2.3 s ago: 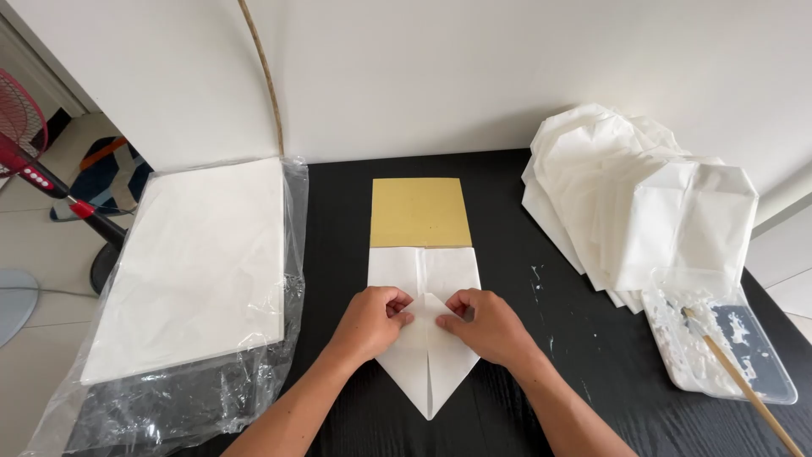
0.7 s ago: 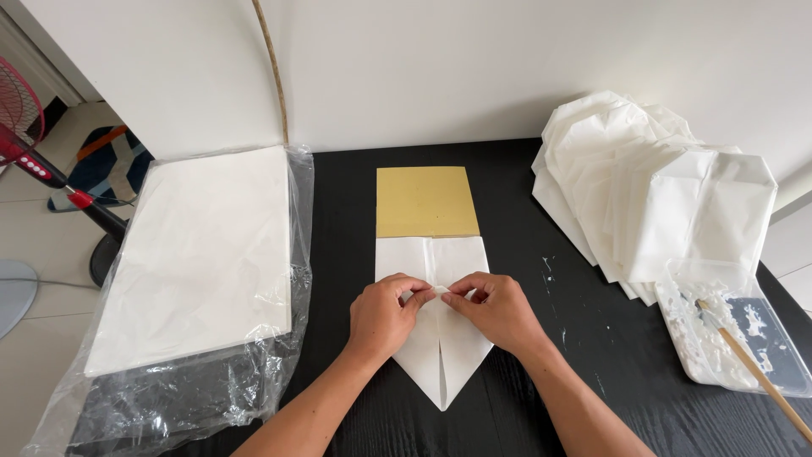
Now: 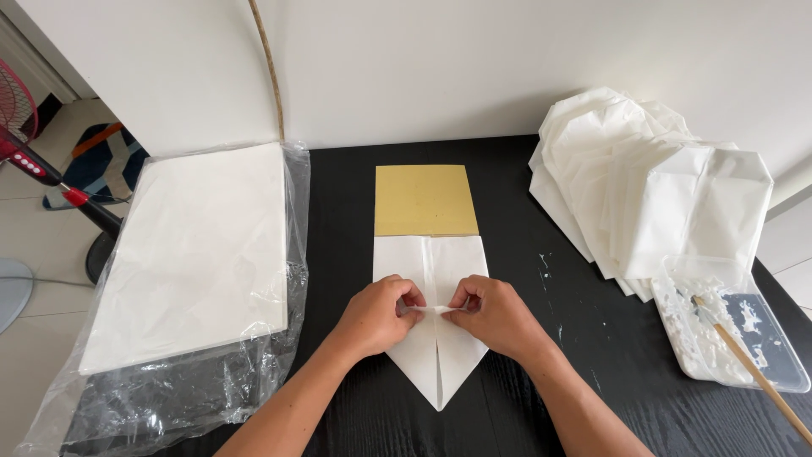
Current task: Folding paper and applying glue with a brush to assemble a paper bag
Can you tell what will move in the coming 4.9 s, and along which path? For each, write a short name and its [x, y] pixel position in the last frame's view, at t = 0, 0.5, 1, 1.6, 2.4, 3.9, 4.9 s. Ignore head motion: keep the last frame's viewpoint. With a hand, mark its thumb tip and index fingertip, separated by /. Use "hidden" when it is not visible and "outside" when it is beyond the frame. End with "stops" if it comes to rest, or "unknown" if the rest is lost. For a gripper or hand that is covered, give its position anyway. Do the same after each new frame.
wooden glue brush: [750, 364] [750, 364] [750, 364] [750, 364] [750, 364] [750, 364] [760, 382]
left hand: [417, 317]/[421, 308] [420, 328]/[424, 322] [430, 331]/[423, 318] [434, 352]/[424, 320] [457, 409]/[420, 325] [415, 302]/[409, 301] [417, 298]/[425, 290]
right hand: [453, 319]/[453, 314] [446, 332]/[447, 326] [440, 340]/[445, 326] [438, 331]/[449, 329] [435, 332]/[454, 329] outside outside/[811, 417]

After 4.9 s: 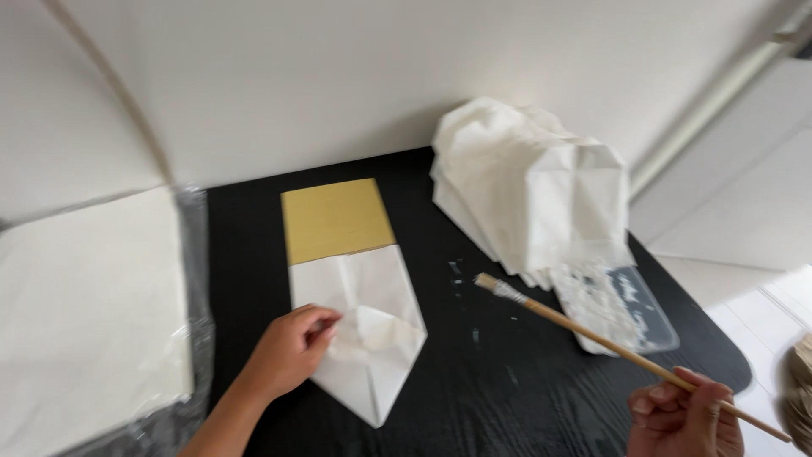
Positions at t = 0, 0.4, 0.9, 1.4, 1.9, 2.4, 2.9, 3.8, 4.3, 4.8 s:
wooden glue brush: [628, 355] [499, 361] [465, 357] [469, 362] [459, 367] [477, 358] [473, 354] [469, 352] [464, 360] [492, 340]
left hand: [332, 331]/[340, 320] [323, 341]/[341, 313] [320, 348]/[338, 306] [319, 349]/[335, 303] [317, 347]/[337, 305] [332, 347]/[338, 306] [335, 348]/[341, 310] [337, 349]/[339, 309] [337, 350]/[339, 308] [368, 349]/[342, 313]
right hand: [721, 383]/[677, 373] [549, 357]/[525, 360] [504, 354]/[486, 354] [510, 364]/[492, 361] [498, 368]/[480, 366] [522, 371]/[500, 361] [511, 368]/[494, 358] [507, 369]/[491, 360] [500, 372]/[484, 365] [535, 347]/[516, 342]

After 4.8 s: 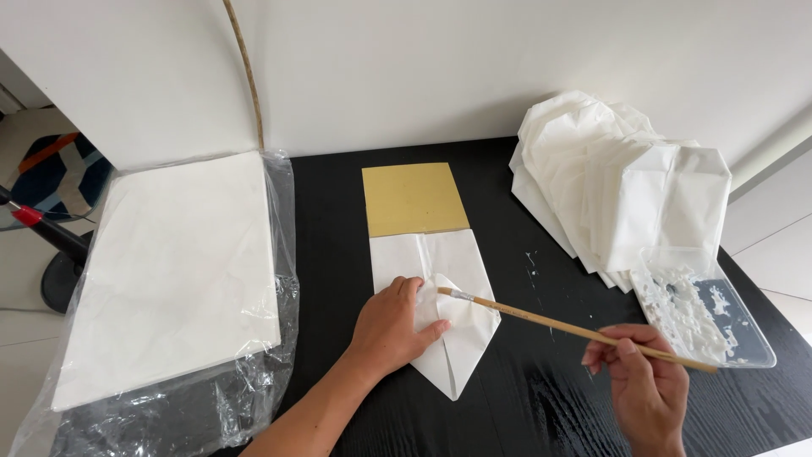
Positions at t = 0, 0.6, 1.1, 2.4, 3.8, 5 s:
wooden glue brush: [576, 330] [598, 334] outside [704, 350] [585, 320] [590, 315]
right hand: [625, 342]/[603, 335] [645, 353]/[627, 342] outside [807, 363]/[771, 369] [634, 314]/[613, 325] [641, 320]/[620, 322]

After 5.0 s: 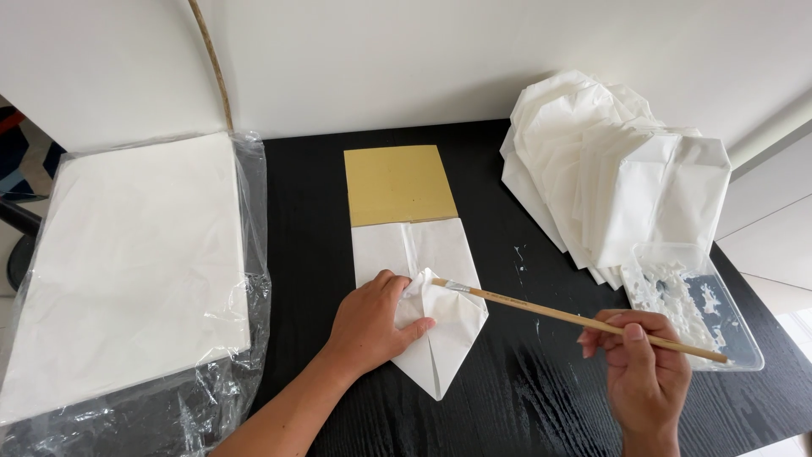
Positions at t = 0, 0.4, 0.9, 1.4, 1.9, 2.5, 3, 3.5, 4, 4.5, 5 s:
wooden glue brush: [579, 320] [570, 317] [572, 324] [570, 320] [603, 329] [582, 314] [529, 372] [519, 374] [543, 344] [547, 333] [552, 314]
right hand: [632, 326]/[610, 328] [625, 329]/[608, 328] [620, 330]/[602, 332] [624, 329]/[605, 329] [654, 337]/[634, 336] [637, 323]/[619, 323] [551, 387]/[542, 383] [549, 395]/[540, 392] [569, 358]/[561, 350] [574, 346]/[564, 341] [590, 320]/[577, 316]

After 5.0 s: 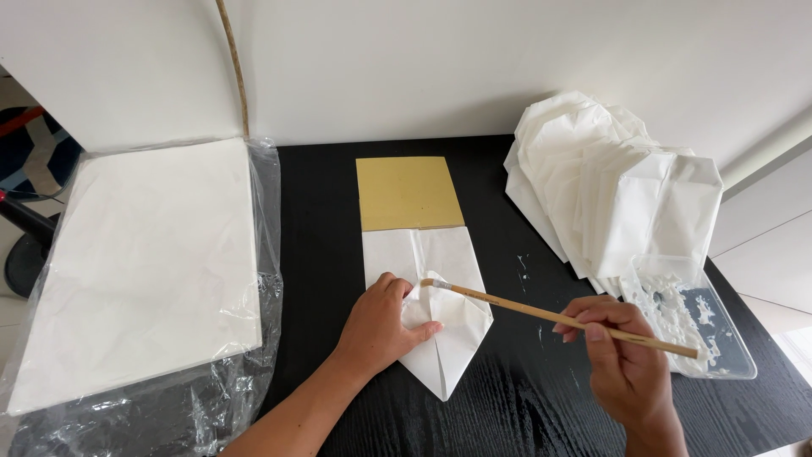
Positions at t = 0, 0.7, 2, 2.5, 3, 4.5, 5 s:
wooden glue brush: [558, 319] [565, 302] [581, 302] [584, 302] [583, 303] [541, 317] [587, 305]
right hand: [595, 324]/[581, 321] [608, 301]/[593, 305] [627, 302]/[613, 307] [628, 301]/[613, 306] [631, 306]/[619, 310] [580, 320]/[567, 324] [637, 306]/[625, 308]

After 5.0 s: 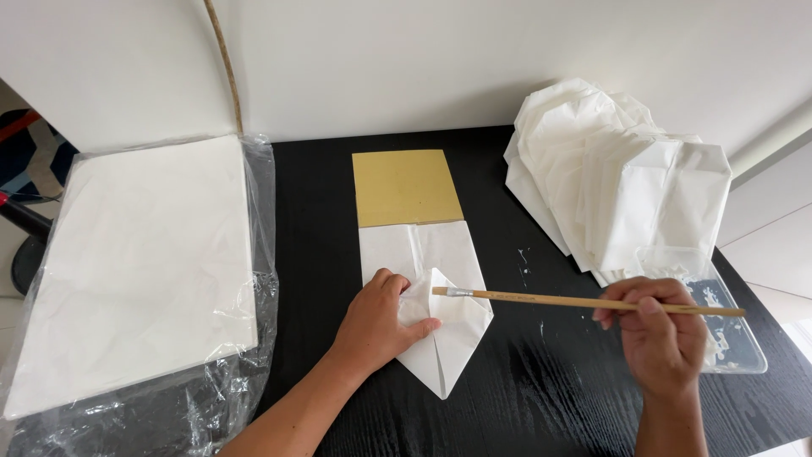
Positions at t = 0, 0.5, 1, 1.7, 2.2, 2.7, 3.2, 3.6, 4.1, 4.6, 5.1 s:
white folded paper bag: [425, 297] [425, 297] [426, 297] [431, 293] [430, 292] [426, 298] [429, 293] [430, 297] [433, 304] [439, 376] [444, 436]
yellow cardboard template: [405, 188] [405, 188] [405, 188] [405, 188] [405, 188] [405, 188] [405, 188] [405, 188] [412, 191] [415, 246] [415, 292]
wooden glue brush: [587, 302] [596, 300] [726, 365] [718, 368] stops
left hand: [438, 323]/[409, 290] [439, 323]/[409, 292] [435, 313]/[411, 292] [451, 329]/[434, 295] [474, 373]/[452, 310] [465, 383]/[460, 311] [465, 360]/[453, 300] [436, 319]/[438, 278] [447, 438]/[428, 356] outside outside
right hand: [641, 301]/[628, 304] [645, 298]/[628, 303] outside/[791, 402] [717, 414]/[773, 401] outside [473, 283]/[466, 283] [455, 294]/[454, 290] [446, 314]/[449, 296] [457, 356]/[458, 299] outside/[454, 456] outside

